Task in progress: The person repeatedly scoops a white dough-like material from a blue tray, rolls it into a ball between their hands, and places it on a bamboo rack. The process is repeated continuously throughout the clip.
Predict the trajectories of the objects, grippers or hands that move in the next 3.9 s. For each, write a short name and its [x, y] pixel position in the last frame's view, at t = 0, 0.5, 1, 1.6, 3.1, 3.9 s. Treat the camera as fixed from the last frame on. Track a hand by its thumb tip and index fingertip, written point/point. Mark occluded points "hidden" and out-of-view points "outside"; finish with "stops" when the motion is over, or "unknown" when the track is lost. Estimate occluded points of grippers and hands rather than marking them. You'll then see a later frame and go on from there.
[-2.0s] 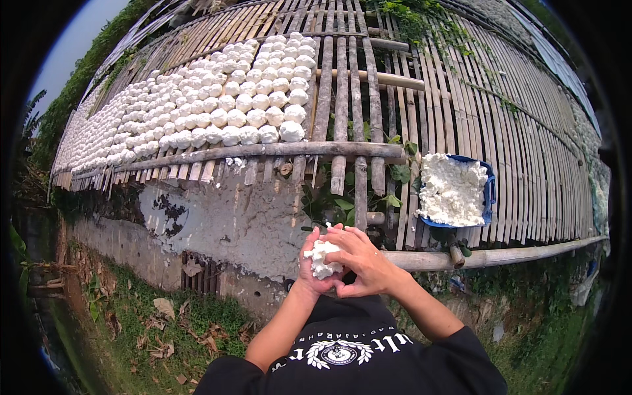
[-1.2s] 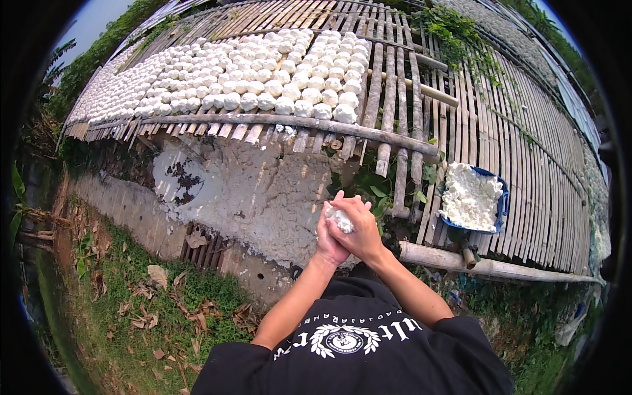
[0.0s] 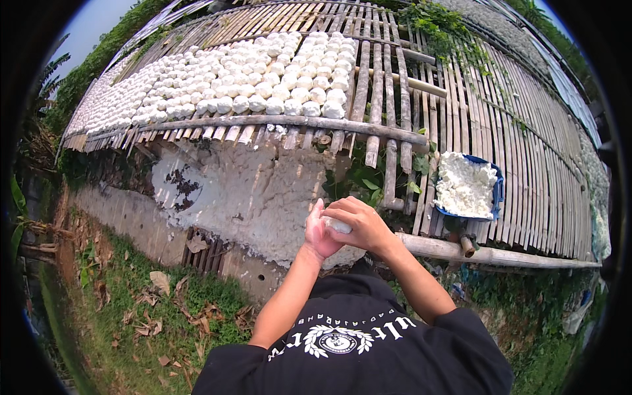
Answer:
white dough ball: [338, 224] [339, 220] [332, 235] [332, 237] [329, 240] [366, 220]
left hand: [327, 201]/[351, 198] [324, 204]/[348, 196] [325, 212]/[348, 212] [310, 210]/[346, 203] [317, 211]/[350, 209] [362, 190]/[385, 204]
right hand: [327, 233]/[324, 214] [333, 230]/[336, 205] [316, 247]/[318, 223] [314, 253]/[316, 225] [319, 256]/[310, 232] [366, 234]/[365, 201]

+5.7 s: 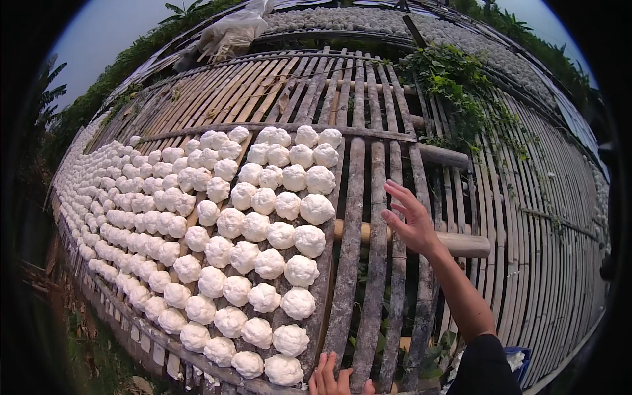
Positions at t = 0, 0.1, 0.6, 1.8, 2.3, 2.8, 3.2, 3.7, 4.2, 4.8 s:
white dough ball: hidden hidden hidden hidden [464, 382] outside outside outside outside outside
left hand: [363, 376]/[346, 367] [361, 376]/[344, 368] [332, 346]/[321, 341] [328, 339]/[319, 335] [333, 341]/[322, 337] outside outside outside outside outside
right hand: [385, 205]/[389, 179] [459, 310]/[460, 292] outside/[483, 394] outside/[471, 379] [455, 392]/[471, 377] outside outside outside outside outside

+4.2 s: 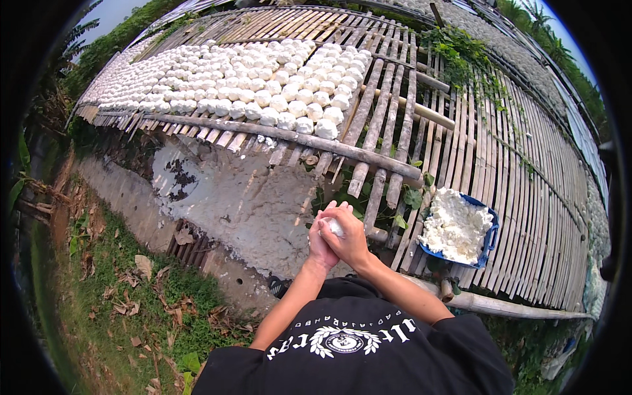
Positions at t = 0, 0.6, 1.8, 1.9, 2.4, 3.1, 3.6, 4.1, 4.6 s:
white dough ball: [334, 227] [328, 225] [348, 208] [348, 210] [352, 207] [365, 200] [353, 205] [343, 133] [349, 134]
left hand: [317, 211]/[337, 200] [320, 201]/[345, 195] [328, 193]/[351, 188] [336, 195]/[361, 195] [343, 188]/[368, 186] [349, 182]/[378, 184] [332, 183]/[371, 190] [303, 229]/[321, 228] [355, 211]/[364, 220]
right hand: [318, 226]/[323, 206] [323, 227]/[322, 205] [338, 212]/[343, 192] [333, 217]/[337, 196] [346, 206]/[348, 191] [352, 206]/[356, 186] [354, 218]/[344, 195] [340, 143]/[338, 124] [438, 209]/[445, 205]

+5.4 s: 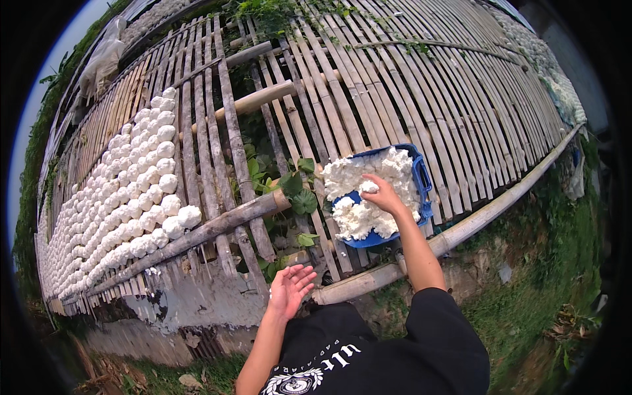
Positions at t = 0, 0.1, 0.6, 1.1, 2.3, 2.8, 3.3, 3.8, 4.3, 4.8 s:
white dough ball: [368, 188] [371, 199] [379, 200] [291, 277] [295, 280] [284, 269] [262, 287] [238, 284] [243, 294] [239, 289]
left hand: [286, 268]/[301, 267] [290, 267]/[306, 267] [294, 263]/[310, 262] [284, 257]/[305, 251] [281, 255]/[302, 249] [261, 261]/[278, 239] [241, 273]/[266, 258] [217, 289]/[228, 264] [229, 278]/[244, 262] [219, 282]/[232, 261]
right hand: [361, 197]/[361, 178] [375, 208]/[372, 189] [371, 205]/[370, 199] [282, 285]/[289, 260] [296, 285]/[280, 270] [277, 287]/[276, 257] [247, 301]/[241, 288] [229, 300]/[218, 291] [232, 315]/[220, 302] [228, 308]/[216, 298]

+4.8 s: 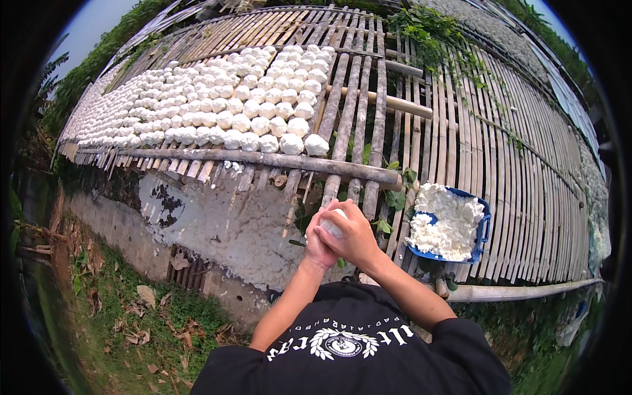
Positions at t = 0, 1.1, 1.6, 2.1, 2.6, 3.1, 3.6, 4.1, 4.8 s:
white dough ball: [334, 223] [336, 222] [337, 220] [356, 141] [315, 135] [319, 128] stops
left hand: [315, 209]/[339, 200] [321, 203]/[351, 196] [324, 195]/[352, 189] [349, 176]/[348, 169] [348, 185]/[346, 175] [336, 182]/[333, 171] [330, 182]/[327, 171] [333, 181]/[331, 171] [376, 189]/[401, 208]
right hand: [323, 230]/[323, 214] [328, 225]/[328, 209] [328, 237]/[323, 214] [349, 133]/[354, 131] [307, 136]/[305, 121] [433, 200]/[442, 192] [451, 213]/[469, 199] [452, 217]/[460, 205] [430, 224]/[434, 202]

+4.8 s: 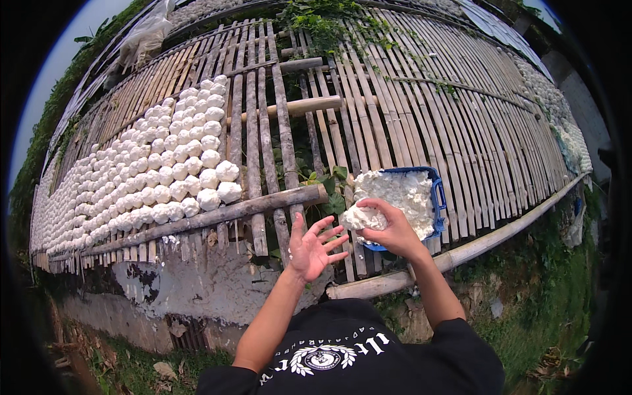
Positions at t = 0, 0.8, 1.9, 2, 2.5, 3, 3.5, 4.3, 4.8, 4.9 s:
white dough ball: [363, 218] [321, 265] [330, 255] [331, 254] [315, 245] [301, 267] [296, 252] [293, 257] stops
left hand: [295, 217]/[333, 220] [309, 246]/[320, 247] [316, 236]/[330, 234] [316, 235]/[331, 232] [295, 234]/[312, 220] [283, 248]/[304, 233] [272, 249]/[288, 227] [271, 246]/[291, 229] [275, 243]/[289, 225] [270, 244]/[282, 222]
right hand: [364, 231]/[361, 206] [401, 197]/[409, 184] [416, 205]/[408, 203] [408, 209]/[400, 206] [299, 260]/[305, 239] [292, 270]/[286, 252] [283, 267]/[283, 243] [280, 272]/[281, 253] [282, 273]/[295, 246] [281, 271]/[293, 242]

